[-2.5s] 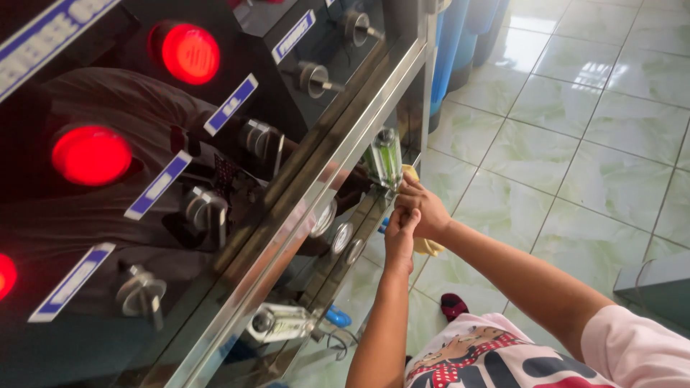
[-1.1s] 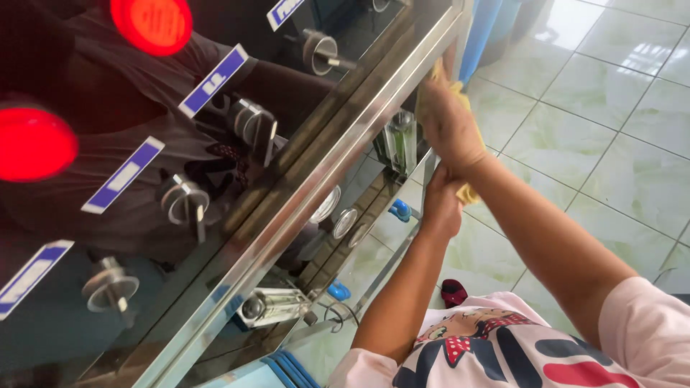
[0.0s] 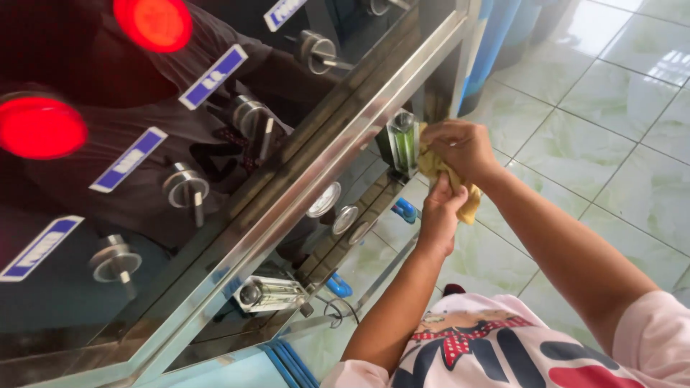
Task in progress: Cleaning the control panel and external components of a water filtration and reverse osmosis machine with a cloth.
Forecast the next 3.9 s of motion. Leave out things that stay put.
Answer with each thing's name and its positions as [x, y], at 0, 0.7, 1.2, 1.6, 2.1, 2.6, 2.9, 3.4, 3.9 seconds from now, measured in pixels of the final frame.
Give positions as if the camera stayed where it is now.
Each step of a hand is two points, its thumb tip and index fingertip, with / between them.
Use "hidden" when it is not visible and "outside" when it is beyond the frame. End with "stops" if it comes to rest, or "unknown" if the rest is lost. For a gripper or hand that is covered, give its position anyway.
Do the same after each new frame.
yellow cleaning cloth: [442, 176] [371, 199] [381, 225] [364, 218] [341, 225] [352, 215] [351, 206] [354, 177] [374, 158]
left hand: [462, 184]/[458, 164] [357, 257]/[350, 218] [391, 267]/[384, 238] [381, 266]/[375, 241] [369, 272]/[358, 238] [376, 277]/[364, 237] [369, 260]/[356, 222] [379, 234]/[366, 193] [384, 207]/[374, 179]
right hand: [438, 136]/[431, 129] [366, 159]/[384, 119] [386, 190]/[390, 166] [376, 214]/[369, 176] [352, 198]/[354, 166] [361, 192]/[362, 170] [365, 185]/[365, 169] [365, 166]/[365, 142] [377, 169]/[378, 161]

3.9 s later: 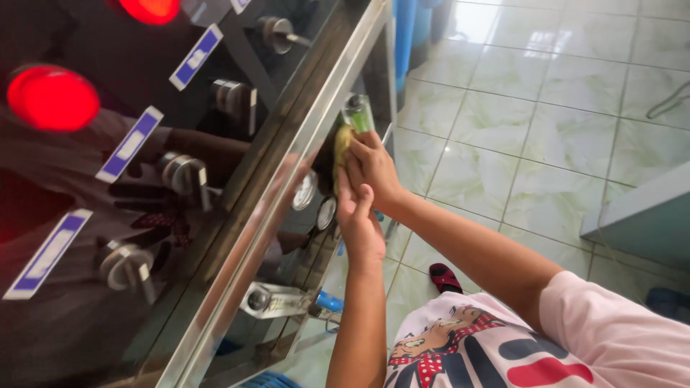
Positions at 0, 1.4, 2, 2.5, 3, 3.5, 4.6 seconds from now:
yellow cleaning cloth: [343, 145] [327, 161] [326, 148] [340, 173] [292, 241] [326, 194] [289, 263]
left hand: [367, 184]/[347, 166] [368, 186]/[333, 161] [365, 189]/[333, 166] [378, 207]/[348, 181] [335, 282]/[301, 253] [371, 216]/[338, 193] [331, 275]/[302, 254]
right hand: [348, 156]/[346, 149] [332, 154]/[329, 129] [331, 160]/[325, 145] [346, 168]/[340, 157] [301, 248]/[290, 229] [337, 188]/[317, 173] [304, 268]/[290, 263]

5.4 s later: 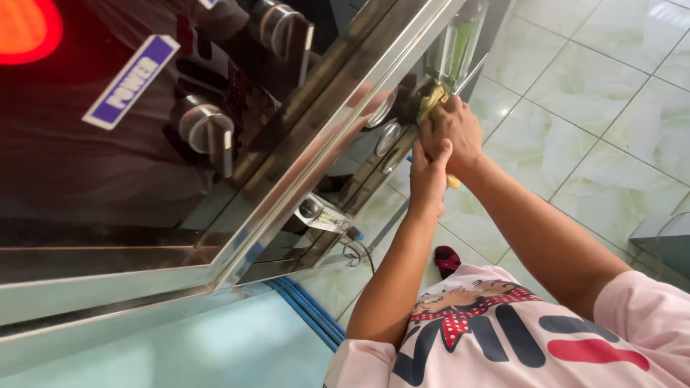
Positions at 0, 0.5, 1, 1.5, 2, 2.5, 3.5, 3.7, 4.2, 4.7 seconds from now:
yellow cleaning cloth: [433, 106] [356, 212] [423, 150] [492, 88] [449, 121] [401, 221] [368, 191] [365, 186] [356, 186] [386, 161]
left hand: [442, 137]/[428, 123] [392, 255]/[378, 230] [450, 179]/[438, 158] [502, 116]/[495, 107] [451, 164]/[454, 157] [408, 210]/[410, 197] [402, 215]/[389, 189] [402, 214]/[391, 186] [407, 220]/[384, 188] [412, 193]/[405, 175]
right hand: [424, 120]/[429, 118] [363, 227]/[364, 221] [430, 161]/[426, 125] [499, 86]/[489, 50] [452, 147]/[441, 108] [404, 214]/[398, 212] [370, 189]/[361, 173] [370, 201]/[355, 187] [360, 184]/[344, 179] [405, 166]/[389, 151]

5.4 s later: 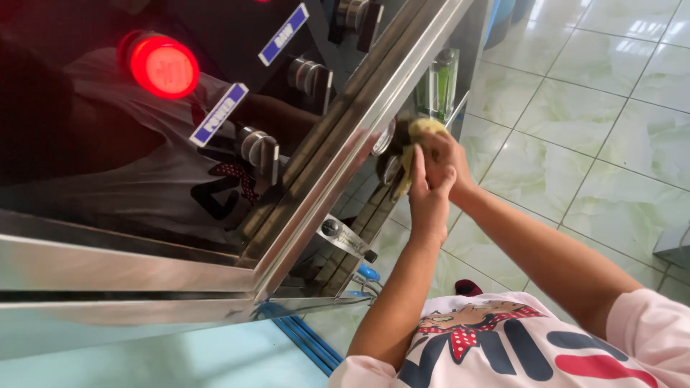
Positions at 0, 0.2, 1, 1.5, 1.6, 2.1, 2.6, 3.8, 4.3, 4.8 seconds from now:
yellow cleaning cloth: [418, 140] [437, 75] [422, 99] [456, 86] [484, 49] outside outside [361, 101] outside outside
left hand: [451, 167]/[419, 150] [465, 131]/[425, 101] [465, 137]/[418, 112] [483, 141]/[446, 108] [500, 128]/[469, 88] [545, 6]/outside [565, 38]/[483, 5] [451, 190]/[377, 122] outside outside
right hand: [422, 149]/[421, 133] [427, 107]/[424, 94] [420, 123]/[418, 105] [459, 116]/[450, 98] [489, 78]/[481, 64] outside [470, 20]/outside [389, 135]/[356, 117] outside outside

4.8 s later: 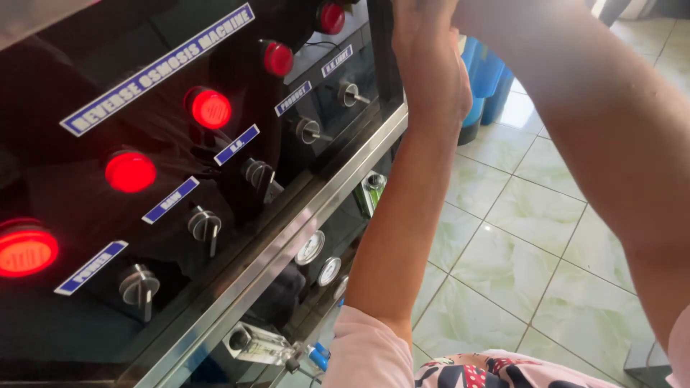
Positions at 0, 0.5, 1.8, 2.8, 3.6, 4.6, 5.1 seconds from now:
yellow cleaning cloth: [388, 94] [397, 73] [414, 131] [151, 361] [369, 126] [141, 364] [341, 147]
left hand: [454, 10]/[452, 1] [457, 104]/[421, 73] [459, 156]/[427, 140] outside/[196, 359] [428, 139]/[393, 121] outside/[191, 359] [399, 179]/[369, 148]
right hand: [415, 65]/[407, 43] [421, 91]/[398, 64] [408, 135]/[412, 128] [185, 384]/[163, 382] [388, 137]/[386, 135] outside/[153, 386] [360, 157]/[355, 156]

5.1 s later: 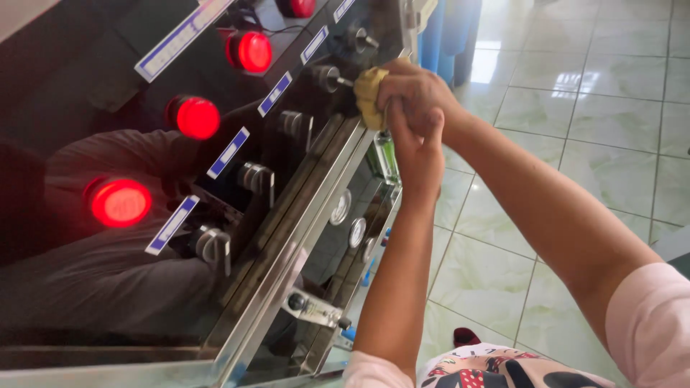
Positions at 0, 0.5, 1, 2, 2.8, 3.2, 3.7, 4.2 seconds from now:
yellow cleaning cloth: [371, 97] [365, 117] [226, 343] [306, 194] outside outside outside outside
left hand: [438, 111]/[396, 94] [419, 151]/[385, 125] outside/[262, 347] [380, 241]/[330, 200] outside outside outside outside
right hand: [390, 104]/[386, 103] [378, 133]/[373, 134] [249, 375]/[236, 377] [327, 211]/[307, 201] outside outside outside outside

